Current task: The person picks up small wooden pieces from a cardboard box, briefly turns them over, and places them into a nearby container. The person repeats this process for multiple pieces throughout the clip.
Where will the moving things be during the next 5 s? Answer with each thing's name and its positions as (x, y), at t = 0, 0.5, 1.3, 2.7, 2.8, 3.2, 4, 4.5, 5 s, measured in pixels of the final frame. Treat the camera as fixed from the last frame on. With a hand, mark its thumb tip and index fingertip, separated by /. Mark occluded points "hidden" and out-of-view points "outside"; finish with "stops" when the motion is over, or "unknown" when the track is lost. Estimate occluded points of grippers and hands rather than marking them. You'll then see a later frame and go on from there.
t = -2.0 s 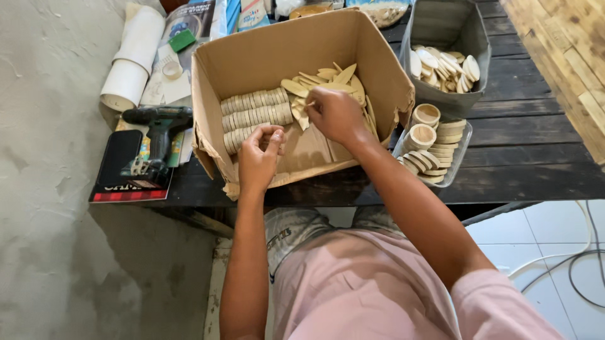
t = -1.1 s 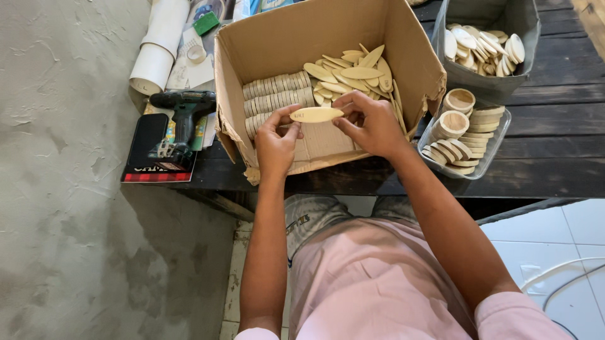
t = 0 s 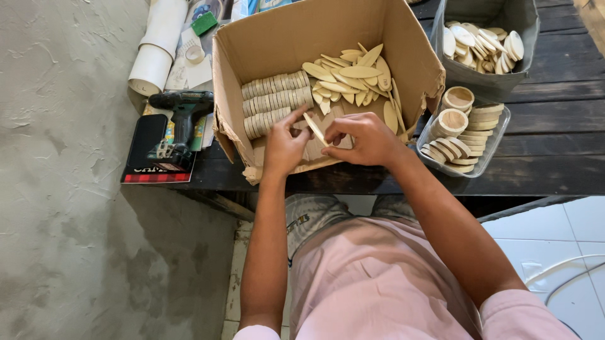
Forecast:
oval wooden piece: (316, 129) (318, 131) (320, 119) (508, 2) (503, 23) hidden hidden hidden hidden
oval wooden piece: (359, 72) (359, 72) (359, 72) (359, 72) (359, 72) (359, 72) (349, 72) (326, 96) (315, 115)
left hand: (308, 137)/(307, 111) (308, 136)/(310, 110) (305, 130)/(306, 107) (293, 118)/(301, 118) (293, 118)/(301, 117) (293, 117)/(301, 118) (293, 114)/(300, 116) (295, 121)/(292, 103) (292, 121)/(298, 113)
right hand: (323, 149)/(326, 142) (324, 149)/(322, 136) (329, 132)/(337, 133) outside (521, 16)/(519, 13) (501, 38)/(506, 39) (369, 87)/(357, 70) (340, 98)/(333, 89) (329, 119)/(326, 106)

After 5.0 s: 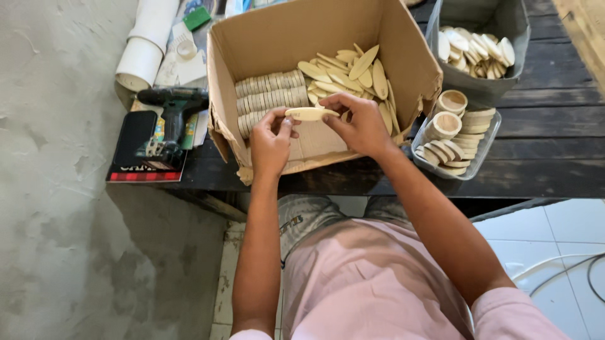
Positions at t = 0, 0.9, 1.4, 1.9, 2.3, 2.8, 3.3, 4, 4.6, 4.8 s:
oval wooden piece: (311, 113) (305, 116) (313, 119) (311, 126) (313, 115) (307, 123) (309, 113) (337, 120) (322, 112) (330, 122)
left hand: (288, 119)/(294, 111) (287, 119)/(288, 95) (292, 119)/(294, 104) (301, 122)/(302, 105) (300, 126)/(299, 100) (299, 129)/(299, 99) (291, 127)/(295, 101) (332, 151)/(336, 122) (299, 119)/(301, 107) (305, 121)/(306, 110)
right hand: (326, 118)/(322, 105) (327, 119)/(321, 119) (322, 128)/(324, 123) (316, 148)/(319, 134) (324, 124)/(334, 125) (316, 137)/(327, 137) (324, 121)/(334, 132) (333, 98)/(325, 103) (341, 104)/(337, 98) (346, 128)/(339, 123)

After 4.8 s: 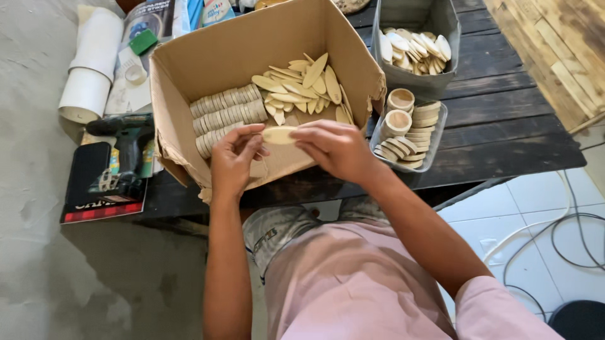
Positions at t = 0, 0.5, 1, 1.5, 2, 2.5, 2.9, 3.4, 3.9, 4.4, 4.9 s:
oval wooden piece: (283, 135) (434, 21) hidden hidden hidden hidden hidden hidden hidden hidden hidden
oval wooden piece: hidden hidden hidden hidden hidden (270, 128) (272, 132) (272, 128) (276, 129) (267, 139) (270, 144)
left hand: (260, 137)/(260, 125) (257, 135)/(265, 130) (258, 136)/(265, 131) (256, 136)/(265, 131) (257, 139)/(264, 131) (269, 145)/(269, 121) (261, 152)/(270, 128) (251, 144)/(259, 124) (274, 145)/(267, 126) (252, 133)/(257, 123) (257, 140)/(267, 127)
right hand: (296, 141)/(288, 136) (443, 19)/(448, 11) (433, 41)/(441, 36) (295, 98)/(294, 89) (321, 95)/(322, 90) (266, 134)/(255, 115) (285, 129)/(270, 118) (291, 130)/(283, 120) (287, 130)/(281, 117) (273, 155)/(274, 146) (270, 161)/(273, 150)

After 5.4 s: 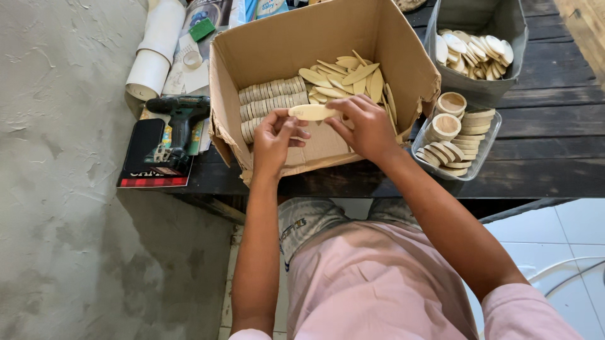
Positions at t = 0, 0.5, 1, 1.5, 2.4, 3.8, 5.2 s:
oval wooden piece: (313, 112) (328, 121) (309, 116) (317, 115) outside hidden hidden
left hand: (294, 120)/(297, 113) (330, 138)/(324, 125) (309, 123)/(291, 91) (300, 122)/(297, 107) (294, 118)/(302, 118) (291, 121)/(299, 118) (304, 126)/(294, 120)
right hand: (327, 117)/(327, 106) (327, 118)/(320, 105) (326, 126)/(319, 116) (340, 113)/(328, 107) outside (361, 108)/(362, 92) (316, 127)/(311, 111)

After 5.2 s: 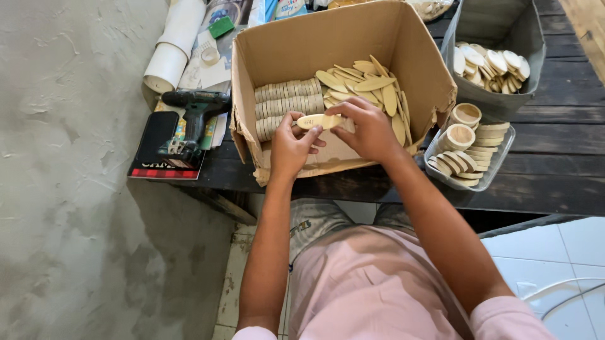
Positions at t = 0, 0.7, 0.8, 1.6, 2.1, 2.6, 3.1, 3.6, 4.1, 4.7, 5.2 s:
oval wooden piece: (320, 121) (327, 116) (324, 116) (326, 136) (321, 127) (320, 132) (326, 132) (330, 123) (332, 128) (322, 126) (328, 130)
left hand: (319, 129)/(309, 121) (312, 127)/(310, 119) (308, 126)/(306, 117) (316, 126)/(324, 123) (307, 124)/(312, 119) (306, 121)/(311, 116) (315, 124)/(315, 118) (331, 131)/(316, 133) (342, 140)/(327, 139) (306, 118)/(309, 106) (316, 131)/(323, 114)
right hand: (331, 130)/(328, 113) (341, 121)/(341, 105) (338, 122)/(338, 108) (318, 160)/(337, 147) (326, 140)/(344, 143) (327, 147)/(331, 139) (327, 147)/(341, 145) (334, 128)/(328, 114) (336, 129)/(322, 111) (325, 147)/(330, 128) (325, 144)/(331, 133)

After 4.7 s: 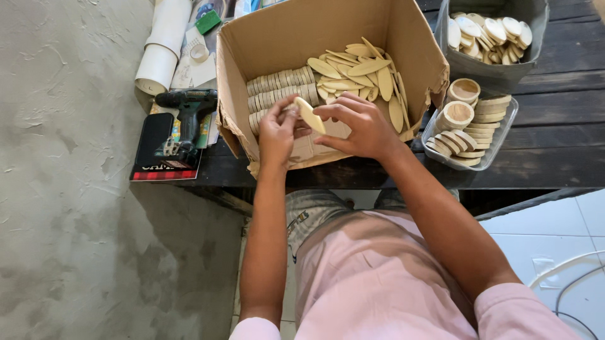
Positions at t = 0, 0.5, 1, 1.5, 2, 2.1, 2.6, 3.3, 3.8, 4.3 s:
oval wooden piece: (310, 115) (317, 119) outside hidden hidden hidden hidden hidden hidden hidden
oval wooden piece: hidden hidden hidden hidden hidden hidden hidden (346, 100) (334, 107) (326, 104)
left hand: (295, 108)/(297, 95) (307, 120)/(313, 102) (313, 116)/(319, 112) (316, 116)/(321, 114) (315, 116)/(320, 116) (314, 116)/(319, 115) (313, 111)/(319, 113) (315, 114)/(317, 113) (315, 123)/(317, 112) (313, 122)/(313, 105)
right hand: (313, 137)/(316, 117) (313, 133)/(318, 121) outside/(581, 4) (491, 32)/(511, 39) (423, 22)/(422, 32) (373, 47)/(379, 50) (377, 82)/(373, 74) (355, 116)/(349, 56) (333, 115)/(336, 102) (345, 96)/(346, 101)

